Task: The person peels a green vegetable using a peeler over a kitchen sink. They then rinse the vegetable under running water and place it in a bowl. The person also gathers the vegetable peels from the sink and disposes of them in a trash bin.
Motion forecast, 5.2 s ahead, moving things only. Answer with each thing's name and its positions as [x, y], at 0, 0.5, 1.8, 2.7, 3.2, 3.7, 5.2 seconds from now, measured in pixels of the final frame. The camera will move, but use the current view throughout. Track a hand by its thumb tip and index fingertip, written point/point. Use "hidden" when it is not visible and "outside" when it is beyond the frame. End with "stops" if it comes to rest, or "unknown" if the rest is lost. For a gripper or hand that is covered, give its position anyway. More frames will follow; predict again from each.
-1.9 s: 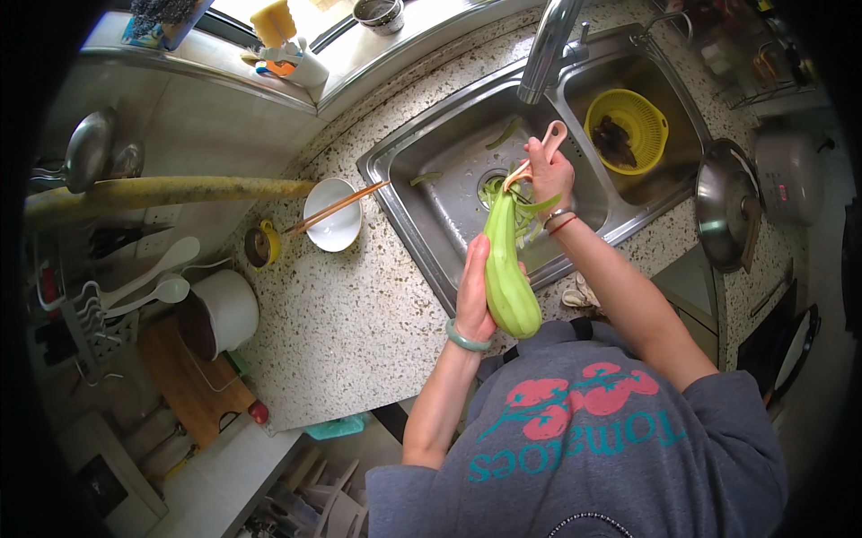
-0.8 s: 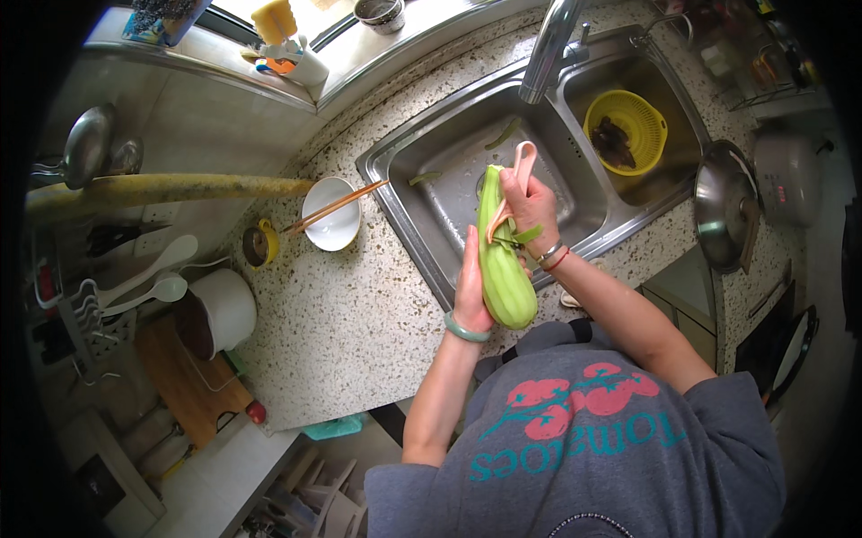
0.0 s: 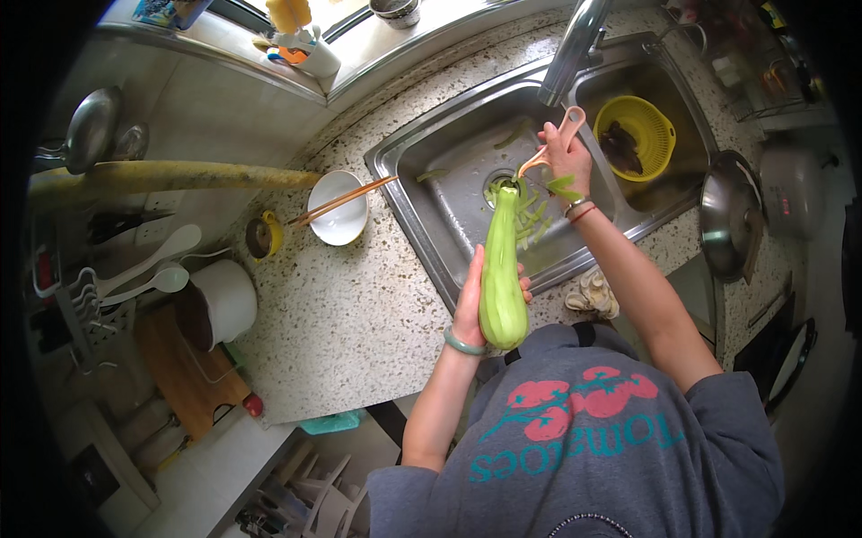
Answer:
pale green zucchini: [502, 272] [510, 265] [492, 286] [528, 182] [521, 127] [524, 128] [526, 178]
pink peeler: [554, 143] [524, 183] [555, 141] [608, 97] [574, 104] [541, 113] [576, 181]
chrome faucet lever: [598, 39] [598, 39] [598, 39] [610, 44] [616, 46] hidden [589, 55]
left hand: [474, 248]/[513, 255] [478, 238]/[516, 239] [468, 258]/[511, 261] [511, 160]/[526, 164] [506, 105]/[532, 108] [516, 130]/[499, 123] [516, 156]/[490, 161]
right hand: [546, 125]/[542, 138] [512, 168]/[511, 178] [550, 124]/[543, 141] [593, 78]/[591, 93] [597, 35]/[609, 43] [522, 122]/[525, 124] [564, 158]/[561, 161]

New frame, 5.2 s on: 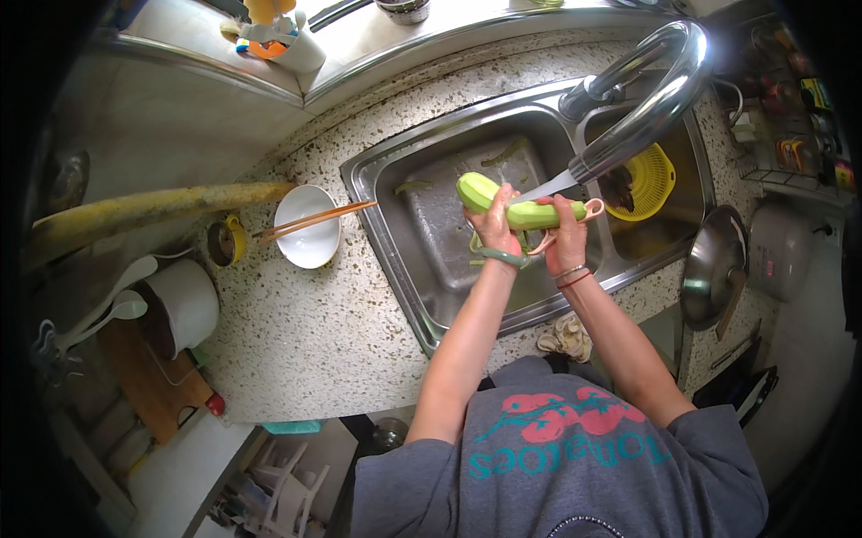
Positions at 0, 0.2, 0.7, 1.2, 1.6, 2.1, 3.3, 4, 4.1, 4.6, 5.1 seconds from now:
pale green zucchini: [515, 211] [498, 210] [477, 205] [439, 221] [507, 231] [488, 231] [300, 241] [299, 229] stops
pink peeler: [568, 223] [557, 231] [520, 195] [560, 197] hidden hidden [350, 217] [343, 221] [342, 220] [448, 224] [464, 199]
pair of wooden chopsticks: [317, 219] [317, 219] [317, 219] [317, 219] [317, 219] [317, 219] [291, 225] [295, 208] [294, 207] [290, 214] [290, 214]
chrome faucet lever: [613, 91] [613, 91] [613, 91] [620, 101] [625, 109] hidden hidden hidden hidden hidden hidden
left hand: [508, 186]/[477, 184] [502, 200]/[478, 189] [504, 215]/[462, 190] [470, 220]/[424, 212] [496, 207]/[484, 212] [486, 213]/[459, 208] [299, 242]/[312, 214] [309, 254]/[318, 233] [312, 252]/[319, 232] [412, 244]/[409, 226] [461, 236]/[414, 209]
right hand: [560, 197]/[556, 199] [553, 203]/[548, 206] [501, 195]/[491, 193] [554, 178]/[554, 165] [619, 96]/[629, 80] [555, 165]/[557, 149] [343, 230]/[320, 211] [331, 234]/[311, 212] [331, 231]/[310, 212] [426, 225]/[431, 231] [452, 206]/[474, 203]

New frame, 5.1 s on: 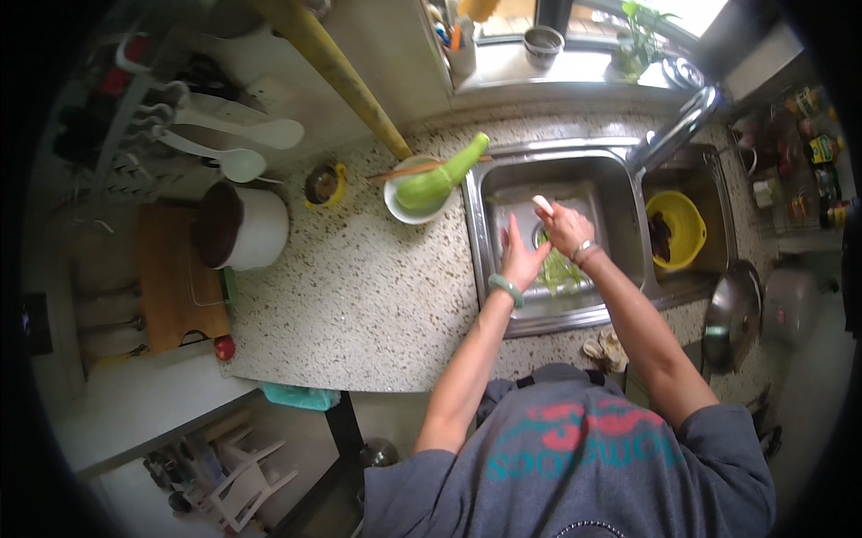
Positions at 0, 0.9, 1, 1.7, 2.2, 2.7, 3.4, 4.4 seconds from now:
pink peeler: [545, 211] [238, 152] [223, 146] [212, 137] [212, 137] [212, 137] [212, 137] hidden
left hand: [540, 235]/[509, 204] [253, 207]/[258, 186] [240, 201]/[246, 181] [236, 185]/[237, 180] [246, 172]/[236, 170] [243, 167]/[238, 171] [414, 232]/[421, 226] [541, 231]/[537, 210]
right hand: [537, 211]/[551, 217] [240, 163]/[241, 164] [224, 157]/[227, 156] [286, 158]/[285, 154] [277, 170]/[284, 154] [275, 171]/[278, 168] [422, 216]/[419, 218] [565, 228]/[562, 207]

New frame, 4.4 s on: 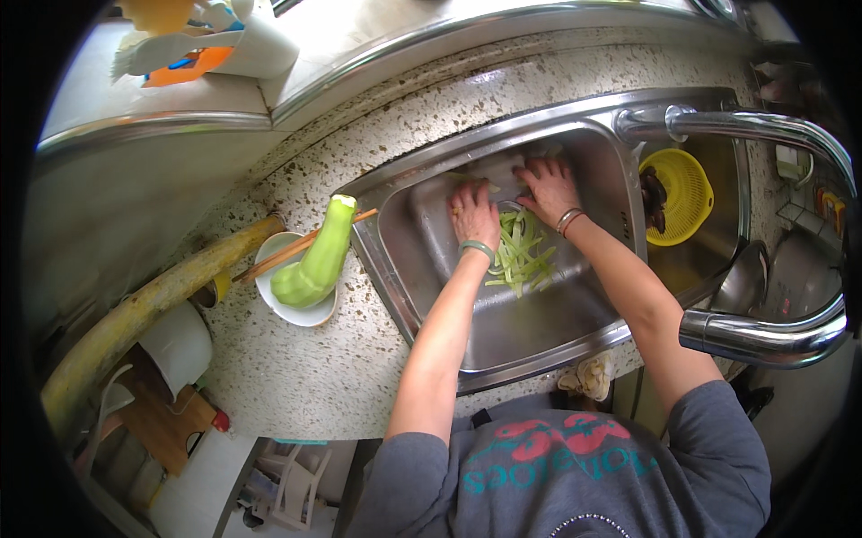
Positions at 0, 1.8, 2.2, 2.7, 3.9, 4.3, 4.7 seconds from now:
bunch of green peels: [519, 252] [517, 269] [513, 274] [511, 266] [519, 283] [511, 286] [510, 282]
left hand: [492, 210]/[482, 183] [510, 299]/[514, 290] [500, 264]/[494, 254] [492, 249]/[483, 237] [493, 256]/[491, 241] [495, 220]/[485, 209] [489, 223]/[487, 216]
right hand: [524, 202]/[517, 173] [517, 242]/[518, 233] [501, 227]/[513, 221] [511, 279]/[515, 268] [510, 241]/[506, 238] [509, 238]/[513, 237] [533, 263]/[535, 264]

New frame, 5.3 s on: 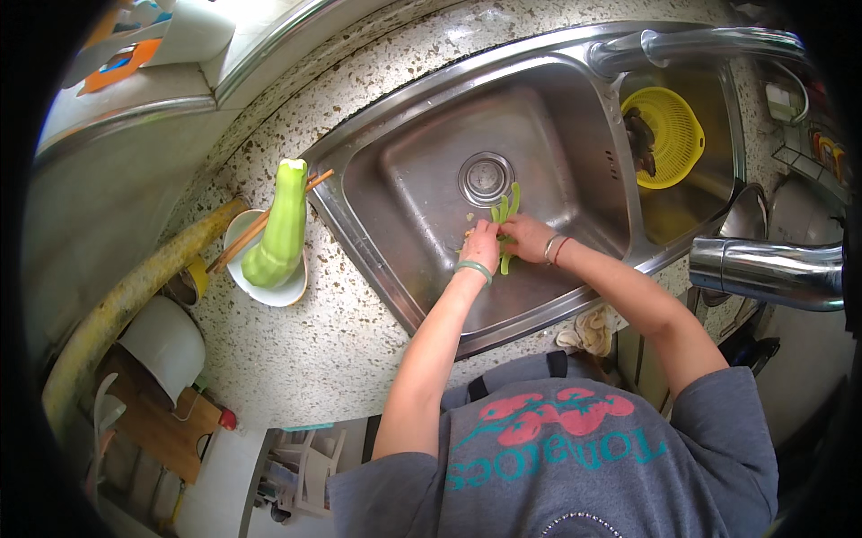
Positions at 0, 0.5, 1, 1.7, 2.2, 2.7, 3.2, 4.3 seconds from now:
bunch of green peels: [504, 231] [505, 243] [503, 241] [480, 240] [501, 217] [470, 264] [332, 419] [303, 401]
left hand: [493, 241]/[498, 222] [488, 239]/[488, 223] [490, 244]/[489, 234] [468, 227]/[479, 232] [482, 206]/[501, 199] [440, 259]/[465, 249] [320, 423]/[319, 414] [296, 407]/[298, 392]
right hand: [510, 246]/[501, 230] [524, 230]/[512, 220] [508, 255]/[507, 219] [471, 248]/[480, 238] [493, 228]/[495, 210] [465, 272]/[465, 251] [337, 423]/[324, 415] [305, 413]/[309, 402]

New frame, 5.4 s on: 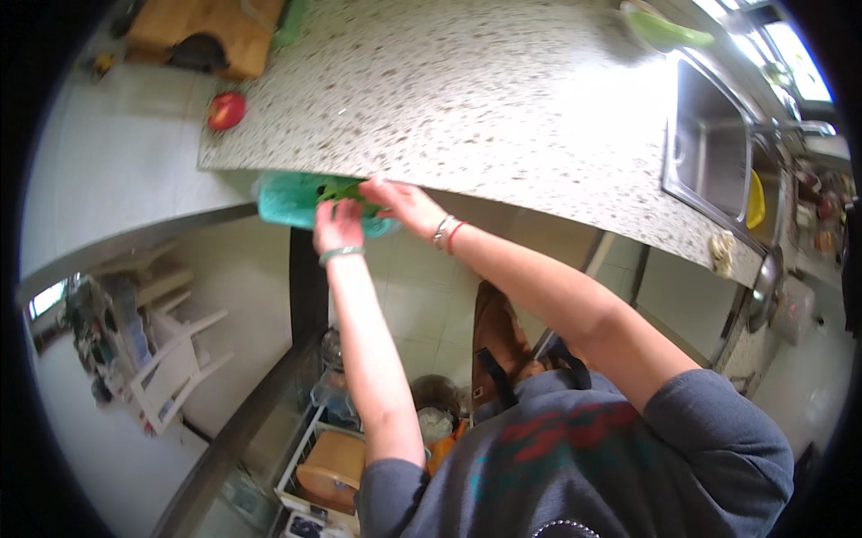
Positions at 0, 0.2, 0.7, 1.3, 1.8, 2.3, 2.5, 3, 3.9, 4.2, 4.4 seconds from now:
thin strip of green peel: hidden hidden [687, 187] [673, 195] [662, 201] [654, 205] [678, 164] [649, 137] [359, 201] hidden hidden
left hand: [324, 196]/[335, 193] [366, 175]/[374, 161] [675, 132]/[671, 127] [653, 136]/[639, 138] [653, 140]/[640, 143] [664, 146]/[652, 148] [676, 144]/[679, 153] [631, 119]/[642, 114] [330, 209]/[348, 194] [335, 199]/[336, 200] [343, 191]/[330, 195]
right hand: [378, 180]/[367, 184] [454, 139]/[421, 145] [684, 145]/[675, 143] [637, 181]/[631, 182] [645, 195]/[641, 196] [656, 198]/[658, 201] [687, 146]/[682, 151] [659, 138]/[659, 136] [385, 206]/[375, 198] [385, 205]/[389, 203] [396, 206]/[400, 201]

